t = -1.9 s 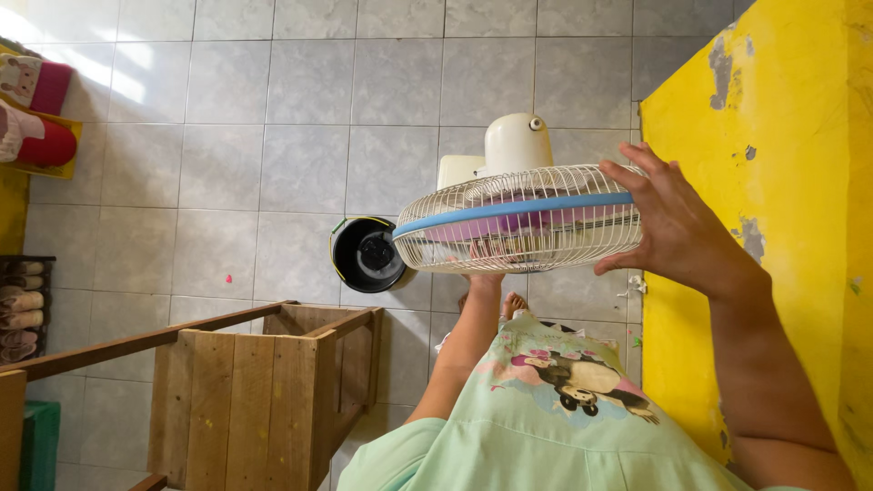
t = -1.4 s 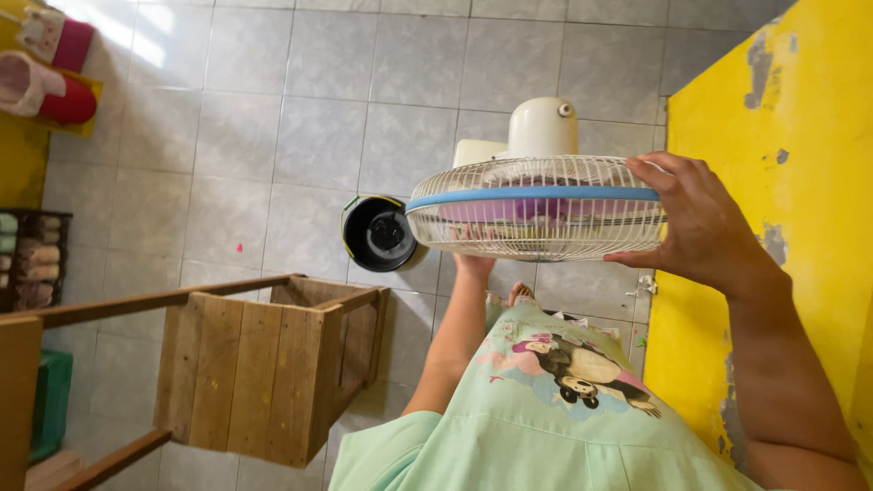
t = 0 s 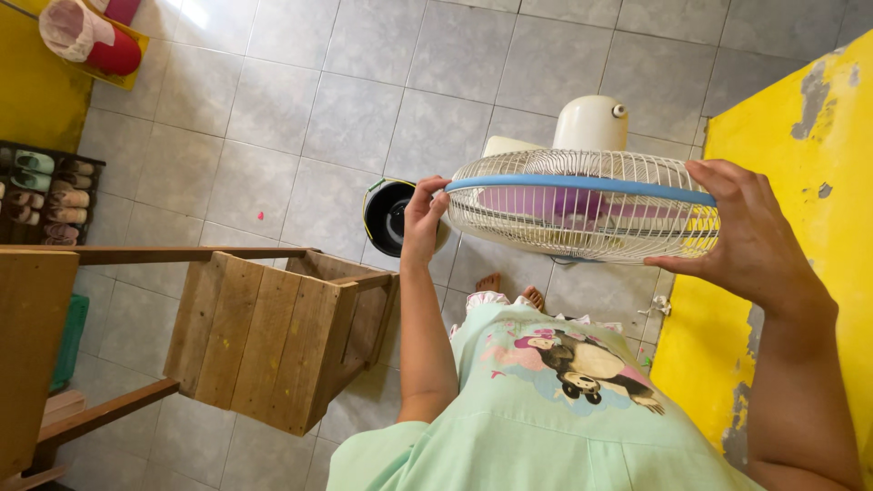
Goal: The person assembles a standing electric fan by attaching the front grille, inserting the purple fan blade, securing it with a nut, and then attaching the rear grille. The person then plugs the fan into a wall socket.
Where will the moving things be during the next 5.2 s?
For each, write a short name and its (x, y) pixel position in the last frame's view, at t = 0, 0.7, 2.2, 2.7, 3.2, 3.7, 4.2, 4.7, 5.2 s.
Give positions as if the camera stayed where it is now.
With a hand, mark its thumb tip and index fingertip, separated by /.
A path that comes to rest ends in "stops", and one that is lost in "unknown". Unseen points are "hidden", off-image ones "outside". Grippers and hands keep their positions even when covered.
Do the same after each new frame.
standing fan with blue-rimmed grille: (580, 202) (592, 200) (579, 216) (577, 215) (588, 220) (553, 179) stops
left hand: (446, 195)/(450, 184) (469, 214)/(507, 206) (461, 216)/(492, 204) (461, 217)/(488, 201) (465, 208)/(497, 198) (518, 221)/(534, 222) (566, 226)/(579, 230) (581, 229)/(580, 230) (571, 227)/(574, 233)
right hand: (655, 264)/(693, 166) (653, 258)/(733, 169) (646, 255)/(639, 241) (631, 250)/(621, 230) (618, 250)/(607, 239) (614, 244)/(604, 240) (601, 250)/(591, 246) (575, 234)/(570, 236) (563, 227)/(560, 234)

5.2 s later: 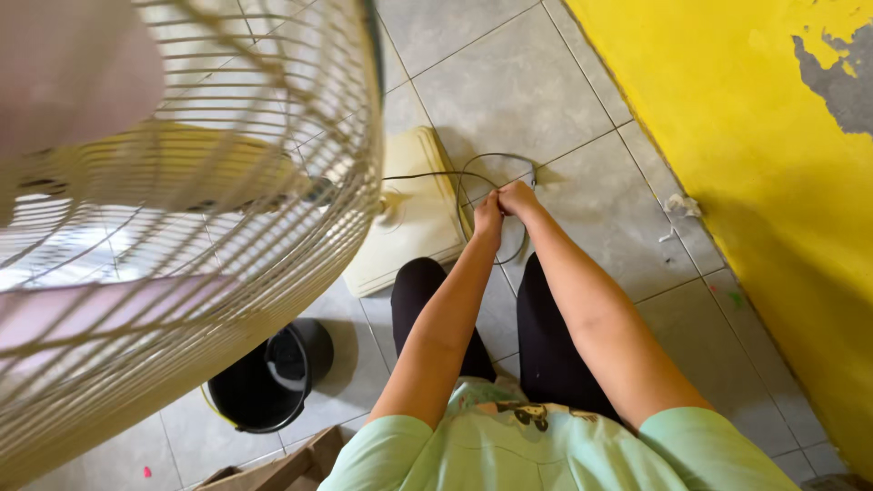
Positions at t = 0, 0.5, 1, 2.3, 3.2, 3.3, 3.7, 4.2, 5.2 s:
grey power cord with plug: (532, 175) (524, 173) (518, 173) outside hidden hidden hidden hidden hidden
left hand: (495, 186)/(508, 189) (476, 204)/(458, 188) (469, 181)/(465, 183) outside unknown
right hand: (488, 193)/(493, 204) (502, 187)/(504, 173) (500, 183)/(513, 171) outside unknown

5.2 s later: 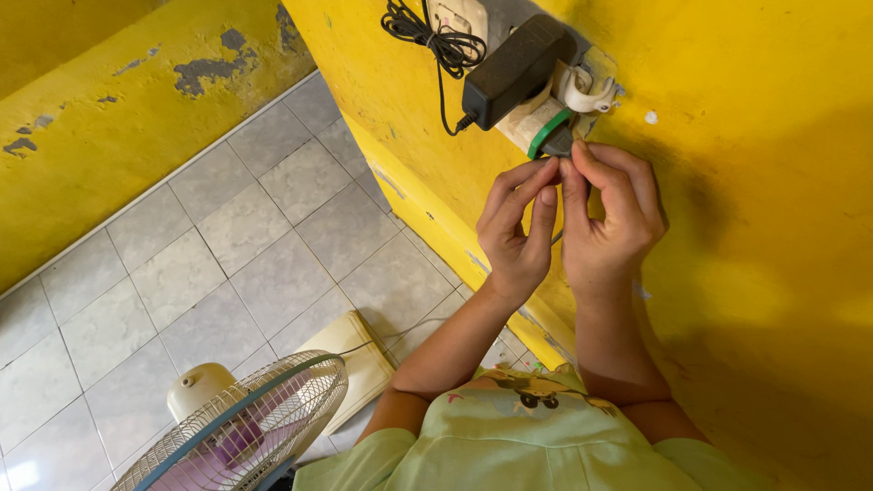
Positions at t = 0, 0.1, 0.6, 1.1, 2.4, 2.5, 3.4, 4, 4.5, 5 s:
grey power cord with plug: (558, 142) (556, 139) (555, 141) (395, 361) stops
left hand: (551, 188)/(552, 165) (547, 186)/(548, 166) (544, 185)/(545, 164) (471, 276)/(466, 252) (325, 476)/(305, 463) (316, 481)/(293, 465) (294, 464)/(249, 474) (308, 463)/(273, 459) (277, 467)/(292, 451) outside/(280, 456)
right hand: (568, 157)/(578, 146) (565, 157)/(574, 146) (564, 164)/(576, 139) (486, 276)/(478, 260) (312, 476)/(297, 464) (304, 483)/(288, 466) (336, 442)/(342, 394) (326, 452)/(320, 413) (316, 431)/(316, 426) (334, 416)/(303, 427)

